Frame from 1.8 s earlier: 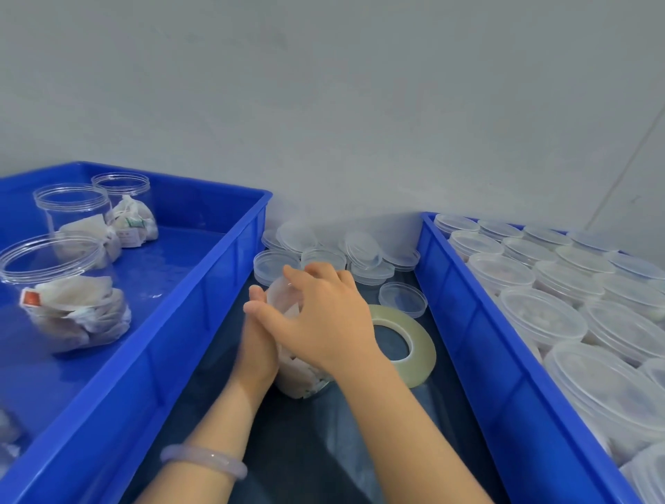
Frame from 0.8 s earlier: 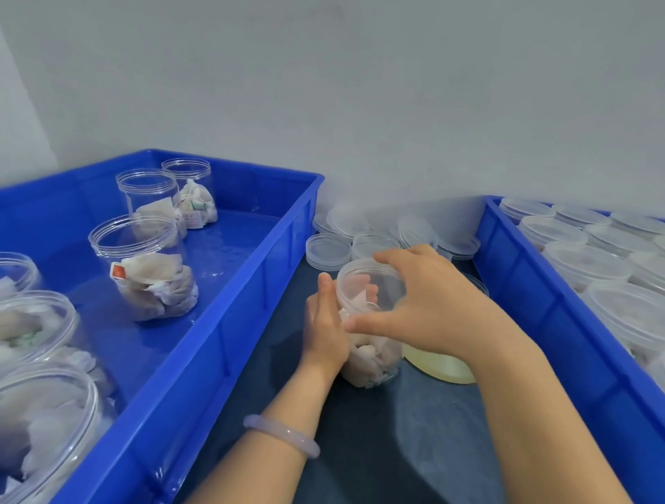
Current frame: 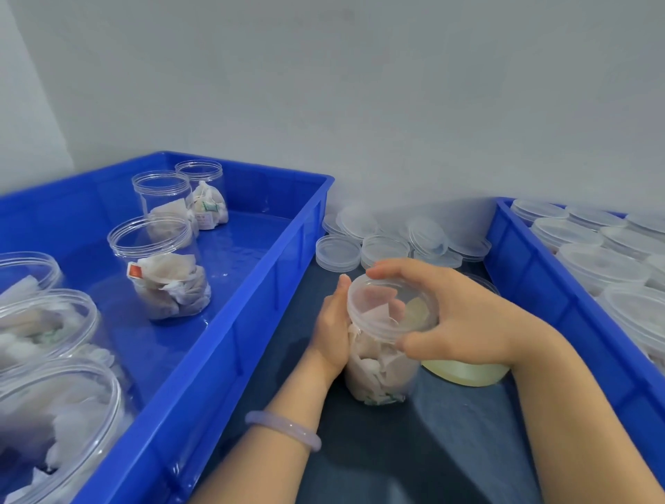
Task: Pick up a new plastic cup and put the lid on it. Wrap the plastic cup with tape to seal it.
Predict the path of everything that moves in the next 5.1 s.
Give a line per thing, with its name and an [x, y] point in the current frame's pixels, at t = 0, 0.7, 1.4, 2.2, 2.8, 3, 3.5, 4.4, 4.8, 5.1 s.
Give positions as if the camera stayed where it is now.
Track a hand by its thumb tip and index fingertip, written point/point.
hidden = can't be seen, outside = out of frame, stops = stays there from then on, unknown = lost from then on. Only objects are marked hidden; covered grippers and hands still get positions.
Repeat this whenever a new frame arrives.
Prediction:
clear plastic cup with tea bags: [382, 355] [385, 357] [358, 315] [358, 308] [358, 308] [358, 308] [360, 313] [360, 316] [353, 317] [356, 331]
translucent round plastic lid: [392, 303] [384, 290] [359, 269] [360, 268] [360, 268] [360, 268] [362, 267] [363, 272] [353, 269] [358, 278]
yellowish tape roll: [464, 353] [464, 353] [461, 339] [446, 350] [451, 349] [455, 342] [444, 300] [437, 304] [426, 301] [431, 310]
left hand: [346, 275]/[395, 294] [335, 279]/[383, 292] [311, 274]/[335, 280] [406, 345]/[409, 342] [406, 346]/[410, 362] [412, 342]/[407, 353] [397, 278]/[348, 241] [405, 308]/[348, 266] [395, 295]/[343, 265] [383, 306]/[348, 270]
right hand: [388, 351]/[360, 269] [340, 305]/[357, 260] [409, 354]/[436, 327] [430, 363]/[447, 355] [420, 360]/[423, 309] [422, 359]/[407, 323] [409, 292]/[399, 300] [392, 290]/[391, 297] [382, 289]/[384, 289] [387, 301]/[409, 270]

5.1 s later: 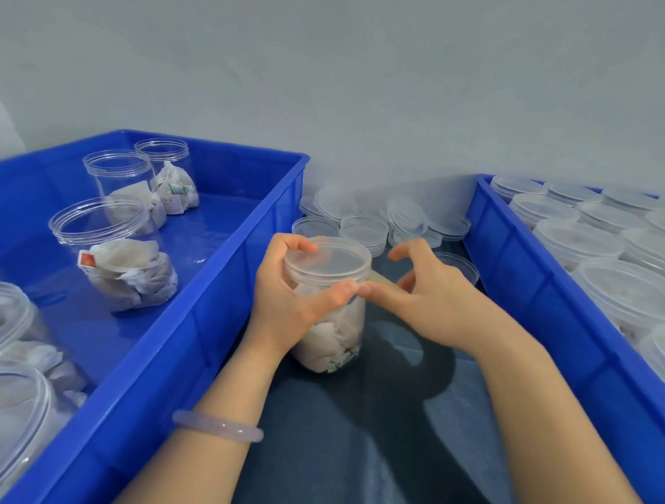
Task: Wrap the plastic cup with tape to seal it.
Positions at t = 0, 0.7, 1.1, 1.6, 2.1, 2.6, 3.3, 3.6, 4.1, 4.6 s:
clear plastic cup with tea bags: [328, 315] [348, 339] [355, 340] [342, 332] [346, 346] [345, 330] [342, 344] [341, 346] [341, 328] [335, 331]
translucent round plastic lid: [328, 259] [345, 271] [350, 271] [342, 265] [348, 276] [367, 272] [350, 276] [343, 274] [342, 264] [336, 264]
yellowish tape roll: [400, 290] [428, 304] [446, 313] [443, 328] [455, 314] [470, 331] [452, 325] [440, 325] [435, 323] [446, 310]
left hand: [353, 287]/[318, 251] [359, 293]/[339, 265] [363, 285]/[348, 256] [358, 280]/[341, 238] [368, 297]/[355, 255] [384, 305]/[352, 222] [362, 301]/[351, 253] [347, 276]/[349, 256] [377, 268]/[337, 242] [346, 272]/[335, 243]
right hand: [357, 283]/[384, 250] [383, 274]/[391, 272] [390, 273]/[369, 251] [388, 298]/[375, 245] [387, 289]/[381, 266] [387, 301]/[396, 264] [397, 294]/[376, 270] [377, 286]/[367, 265] [364, 286]/[370, 271] [382, 279]/[372, 250]

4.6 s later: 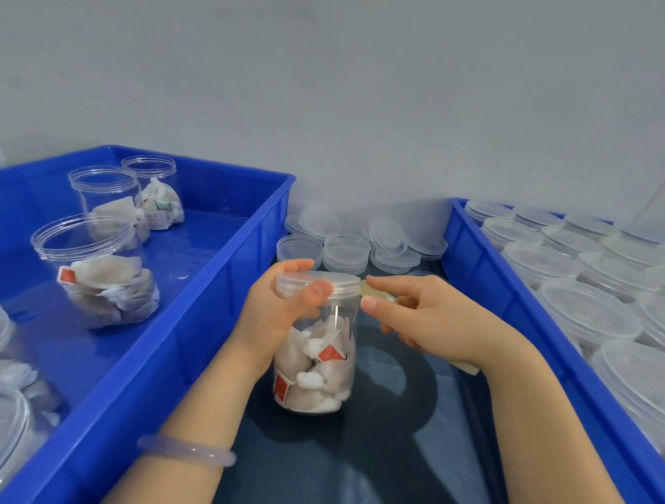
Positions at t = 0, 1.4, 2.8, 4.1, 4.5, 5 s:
clear plastic cup with tea bags: [316, 347] [319, 354] [320, 373] [327, 367] [332, 374] [336, 367]
translucent round plastic lid: [318, 283] [322, 286] [330, 301] [329, 296] [337, 302] [333, 297]
yellowish tape roll: [420, 327] [427, 329] [430, 328] [445, 341] [440, 346] [429, 350]
left hand: [327, 291]/[318, 262] [345, 297]/[323, 264] [341, 319]/[335, 264] [339, 308]/[333, 271] [341, 314]/[342, 285] [343, 306]/[334, 273]
right hand: [360, 298]/[352, 270] [365, 307]/[359, 273] [383, 329]/[360, 278] [385, 314]/[367, 287] [377, 306]/[363, 283] [363, 300]/[359, 288]

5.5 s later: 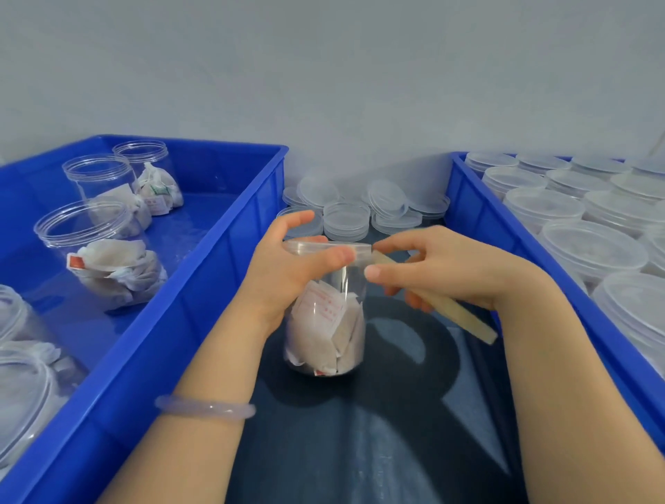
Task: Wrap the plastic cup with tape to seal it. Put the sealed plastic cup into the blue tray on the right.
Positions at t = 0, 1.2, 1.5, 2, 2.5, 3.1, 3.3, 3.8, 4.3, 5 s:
clear plastic cup with tea bags: [326, 314] [324, 310] [326, 309] [325, 312] [329, 316] [322, 298] [328, 314] [321, 316] [331, 313] [320, 331]
translucent round plastic lid: [328, 249] [333, 250] hidden hidden hidden hidden [341, 263] [322, 265] [331, 262] [320, 276]
yellowish tape roll: [433, 297] [418, 284] [412, 292] hidden hidden [423, 300] stops
left hand: [352, 258]/[323, 207] [379, 273]/[368, 217] [364, 266]/[367, 230] [365, 255]/[365, 217] [354, 252]/[354, 243] [358, 248]/[357, 235] [365, 192]/[338, 199] [305, 203]/[324, 242] [290, 211]/[324, 218] [282, 215]/[318, 224]
right hand: [358, 264]/[361, 250] [357, 270]/[365, 276] [358, 266]/[367, 275] [361, 264]/[357, 272] [375, 277]/[363, 276] [364, 306]/[356, 296] [364, 303]/[373, 247] [355, 209]/[331, 227] [390, 207]/[360, 229] [363, 225]/[360, 209]

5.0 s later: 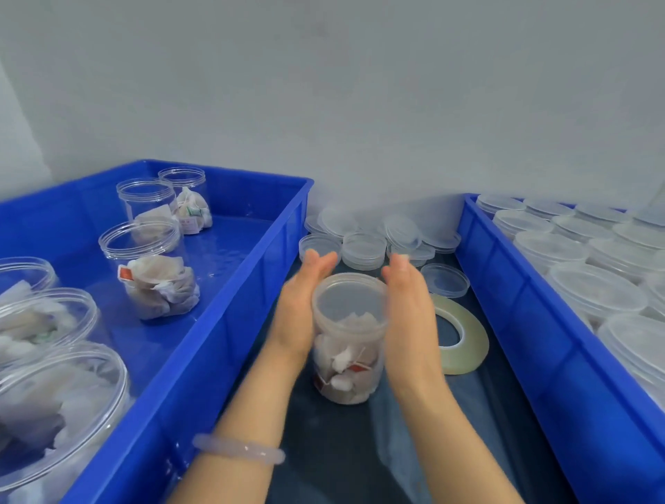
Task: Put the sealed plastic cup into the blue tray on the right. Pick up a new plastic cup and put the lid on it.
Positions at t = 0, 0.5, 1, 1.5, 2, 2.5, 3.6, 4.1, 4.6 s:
clear plastic cup with tea bags: [349, 351] [353, 356] outside outside outside outside hidden hidden hidden
translucent round plastic lid: [351, 301] [354, 294] outside outside outside hidden hidden hidden hidden
clear plastic cup with tea bags: [152, 270] [152, 270] [152, 270] [152, 270] [152, 270] [152, 270] [152, 270] [158, 268] [362, 276]
left hand: [324, 247]/[349, 254] [340, 251]/[364, 265] outside outside outside outside [180, 166]/[224, 161] [151, 237]/[169, 228] [387, 190]/[381, 200]
right hand: [395, 259]/[388, 244] [366, 280]/[359, 273] outside outside outside outside [194, 192]/[191, 171] [131, 260]/[158, 213] [332, 269]/[383, 215]

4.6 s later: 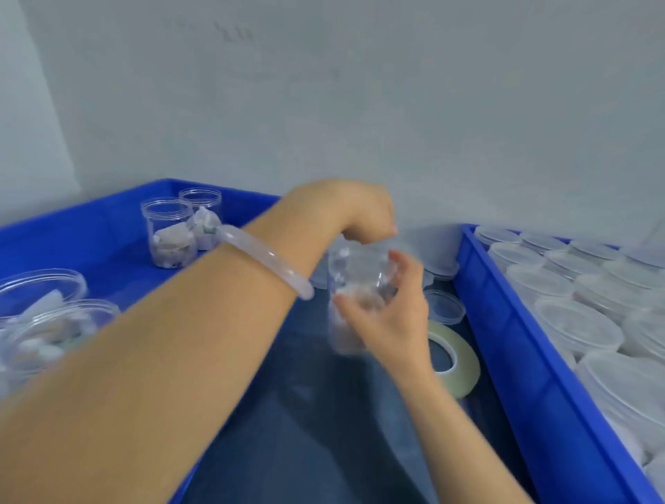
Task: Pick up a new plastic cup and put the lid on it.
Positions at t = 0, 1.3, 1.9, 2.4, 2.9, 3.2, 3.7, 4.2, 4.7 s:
yellowish tape roll: [434, 358] [434, 358] [434, 358] [434, 358] [434, 358] [434, 358] [434, 358] [424, 346] [431, 334]
clear plastic cup with tea bags: [361, 301] [363, 327] [368, 335] [361, 340] [362, 336] [363, 337] [371, 344] [344, 314] [355, 338]
translucent round plastic lid: hidden [366, 268] [372, 287] [376, 302] [360, 299] [369, 297] [371, 305] [323, 275] [354, 299]
left hand: [386, 225]/[381, 232] [347, 227]/[360, 234] [418, 287]/[404, 270] [406, 307]/[415, 301] [381, 324]/[362, 267] [427, 315]/[362, 255] [407, 327]/[387, 284] [335, 283]/[292, 245] [394, 317]/[334, 266]
right hand: [333, 293]/[382, 247] [335, 350]/[387, 290] [337, 341]/[377, 295] [327, 351]/[378, 303] [331, 354]/[377, 315] [329, 354]/[364, 312] [339, 380]/[376, 319] [402, 347]/[414, 346] [410, 338]/[432, 348]

